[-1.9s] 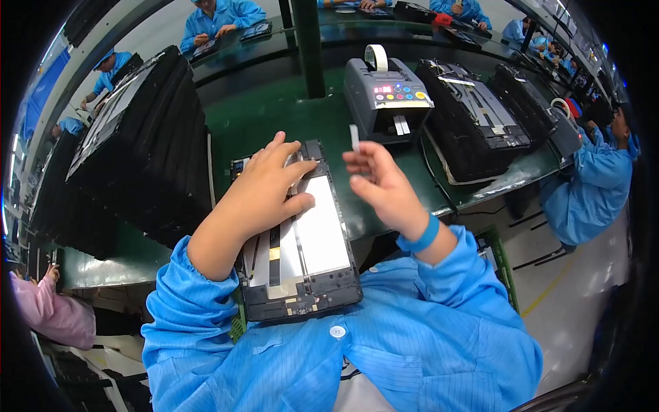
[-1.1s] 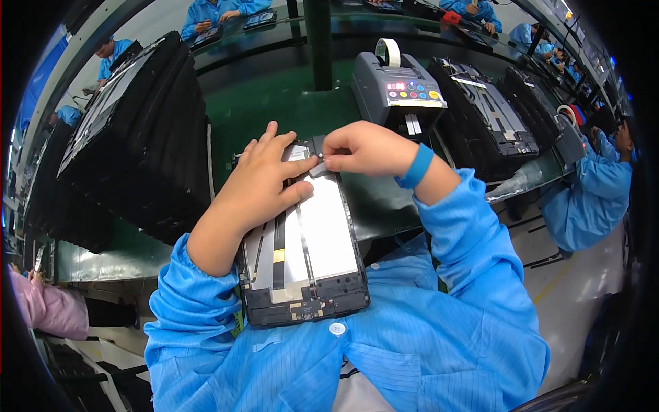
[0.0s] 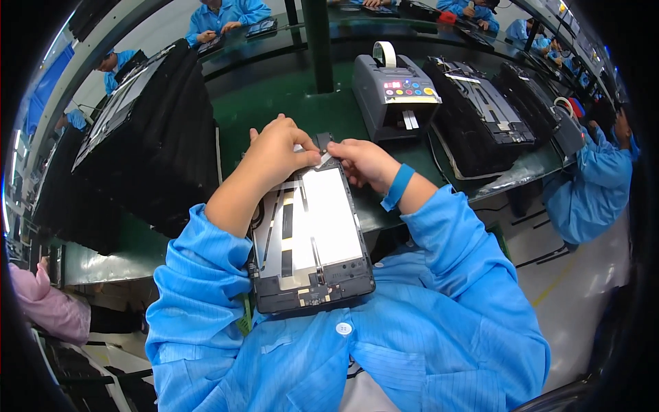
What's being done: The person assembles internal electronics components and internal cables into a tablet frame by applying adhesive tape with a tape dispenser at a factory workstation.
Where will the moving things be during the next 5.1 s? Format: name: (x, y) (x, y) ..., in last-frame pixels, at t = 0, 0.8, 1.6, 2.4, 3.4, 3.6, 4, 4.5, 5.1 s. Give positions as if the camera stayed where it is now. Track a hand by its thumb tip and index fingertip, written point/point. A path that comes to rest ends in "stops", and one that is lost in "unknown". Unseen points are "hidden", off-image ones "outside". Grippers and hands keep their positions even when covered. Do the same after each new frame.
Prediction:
open tablet frame with silver panel: (308, 225) (230, 171) (110, 99) (133, 65) hidden hidden hidden hidden hidden
open tablet frame with silver panel: hidden hidden (301, 219) (301, 219) (301, 219) (301, 219) (308, 228) stops
short gray tape strip: (324, 160) (244, 21) hidden hidden hidden hidden hidden hidden hidden
short gray tape strip: hidden hidden hidden (407, 119) (282, 234) (280, 180) (234, 167) (245, 160) (256, 183)
short gray tape strip: hidden hidden hidden (410, 120) (294, 228) (295, 187) (243, 155) (251, 147) (252, 171)
left hand: (312, 165)/(308, 158) (111, 300)/(146, 133) (32, 137)/(70, 105) (98, 129)/(73, 101) (283, 249)/(281, 243) (258, 218)/(252, 208) (257, 207)/(251, 191) (257, 208)/(253, 193) (260, 207)/(260, 189)
right hand: (325, 149)/(336, 165) (352, 178)/(339, 91) (119, 75)/(162, 63) (416, 118)/(415, 125) (297, 244)/(299, 234) (291, 204)/(302, 202) (266, 180)/(251, 160) (266, 172)/(261, 156) (264, 177)/(258, 169)

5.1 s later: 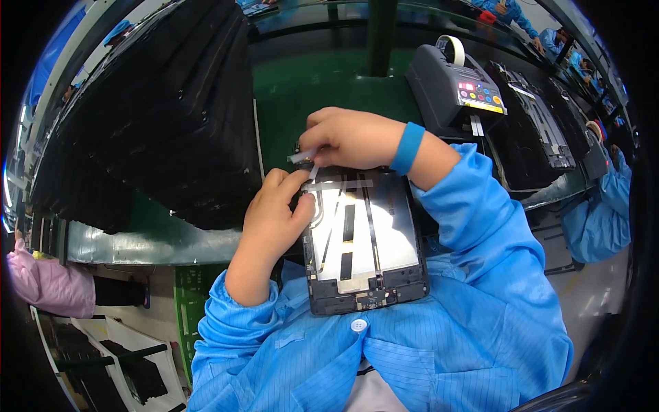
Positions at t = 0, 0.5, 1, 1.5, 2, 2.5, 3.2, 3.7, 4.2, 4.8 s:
short gray tape strip: (313, 173) (309, 176) (313, 167) (314, 164) (316, 161) (317, 158) hidden hidden hidden hidden
short gray tape strip: (302, 157) (306, 150) (316, 144) (312, 143) (310, 148) (357, 160) (429, 183) (418, 146) (382, 125) (383, 122)
left hand: (307, 199)/(307, 177) (308, 199)/(307, 177) (307, 198)/(309, 176) (306, 198)/(308, 175) (306, 199)/(309, 177) (324, 231)/(314, 201) (380, 188)/(389, 148) (374, 182)/(381, 160) (370, 183)/(381, 163) (366, 183)/(372, 159)
right hand: (316, 164)/(308, 154) (312, 168)/(313, 155) (318, 159)/(325, 157) (316, 158)/(330, 156) (336, 165)/(319, 157) (341, 235)/(334, 215) (433, 192)/(430, 193) (421, 167)/(420, 154) (384, 150)/(385, 132) (387, 149)/(388, 133)

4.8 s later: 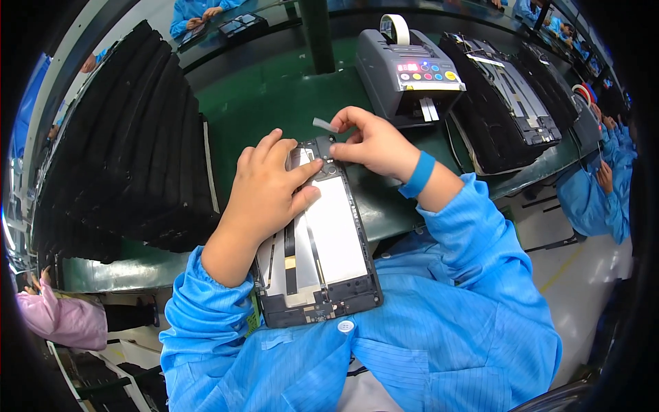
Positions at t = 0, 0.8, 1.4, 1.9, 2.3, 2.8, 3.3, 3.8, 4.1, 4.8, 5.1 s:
open tablet frame with silver panel: (311, 233) (312, 234) (313, 232) (311, 229) (311, 230) (305, 231) (50, 83) (63, 105) hidden hidden hidden
open tablet frame with silver panel: hidden hidden hidden hidden hidden hidden (300, 247) (300, 247) (300, 247) (314, 227) (306, 227)
short gray tape strip: (324, 125) (322, 169) (324, 166) (324, 164) (326, 164) (327, 163) hidden hidden hidden hidden hidden
short gray tape strip: hidden hidden hidden hidden hidden hidden hidden (436, 117) (436, 117) (417, 113) (296, 283)
short gray tape strip: hidden hidden hidden hidden hidden hidden hidden (444, 117) (444, 117) (425, 110) (301, 282)
left hand: (311, 192)/(315, 167) (312, 177)/(312, 167) (317, 173)/(314, 167) (310, 165)/(309, 154) (306, 199)/(312, 172) (318, 340)/(252, 255) unknown
right hand: (333, 152)/(333, 134) (327, 163)/(338, 161) (330, 162)/(341, 159) (321, 162)/(343, 157) (330, 148)/(339, 159) (359, 279)/(370, 211) unknown

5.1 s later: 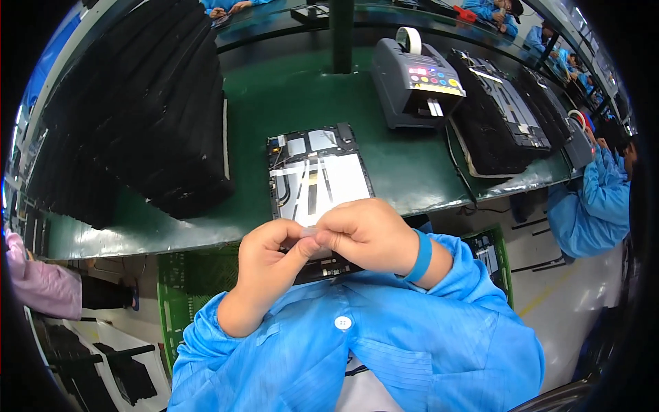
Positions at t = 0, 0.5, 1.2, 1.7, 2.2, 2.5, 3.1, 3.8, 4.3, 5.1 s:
open tablet frame with silver panel: (319, 191) (319, 191) (330, 209) (330, 207) (332, 208) (332, 207) (332, 206) (332, 208) (318, 195) (329, 204)
short gray tape strip: (308, 232) (291, 187) (247, 141) (284, 135) (280, 153) (278, 164) (285, 154) (283, 149) (281, 144) hidden
short gray tape strip: (313, 231) (299, 183) (248, 133) (276, 123) (260, 150) (274, 139) (284, 133) (280, 140) hidden hidden
left hand: (318, 244)/(309, 231) (282, 214)/(285, 203) (277, 184)/(276, 172) (277, 183)/(279, 164) (277, 183)/(280, 166) (277, 184)/(280, 169) (277, 184)/(280, 164) (279, 186)/(281, 164) (296, 221)/(287, 195) (344, 154)/(347, 137)
right hand: (321, 239)/(321, 238) (308, 206)/(311, 198) (281, 152)/(267, 139) (294, 152)/(291, 134) (283, 164)/(279, 156) (286, 161)/(288, 151) (290, 149)/(300, 147) (309, 156)/(293, 150) (311, 213)/(306, 201) (368, 212)/(376, 190)

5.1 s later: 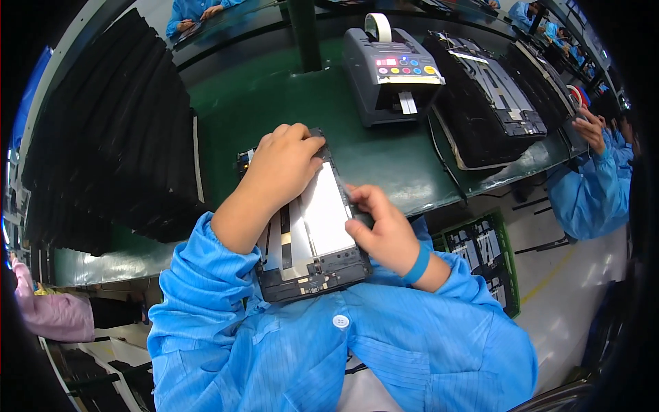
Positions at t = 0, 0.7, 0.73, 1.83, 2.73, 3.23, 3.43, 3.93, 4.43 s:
open tablet frame with silver panel: (307, 216) (298, 226) stops
short gray tape strip: hidden (300, 129) (300, 128) (308, 131) (305, 135) (309, 166) stops
left hand: (317, 162)/(319, 142) (300, 185)/(304, 163) (299, 185)/(303, 162) (298, 186)/(299, 164) (295, 184)/(299, 167) (292, 181)/(300, 168) (292, 179)/(301, 165) (294, 179)/(300, 165) (293, 185)/(298, 167)
right hand: (347, 222)/(355, 197) (312, 159)/(313, 135) (311, 160)/(312, 136) (313, 148)/(316, 137) (309, 163)/(315, 142) (313, 159)/(319, 159) (312, 162)/(321, 162) stops

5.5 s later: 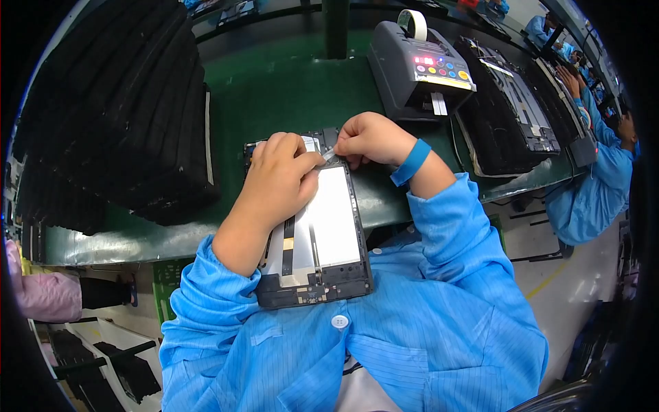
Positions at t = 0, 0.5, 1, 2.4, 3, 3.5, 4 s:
open tablet frame with silver panel: (309, 219) (310, 217) (303, 202) hidden hidden hidden hidden
tall stack of black tablet frames: (134, 108) (134, 108) (134, 108) (134, 108) (115, 109) (96, 132) (80, 144)
short gray tape strip: (328, 156) (330, 154) (341, 133) hidden hidden hidden hidden
left hand: (309, 175)/(317, 163) (302, 183)/(304, 165) (301, 313)/(237, 232) (26, 163)/(26, 139) (100, 239)/(98, 209) (98, 215)/(93, 215) (90, 218)/(81, 219)
right hand: (334, 151)/(341, 155) (349, 156)/(361, 158) (358, 280)/(372, 203) (143, 26)/(185, 9) (163, 156)/(185, 138) (129, 165)/(153, 147) (115, 178)/(139, 157)

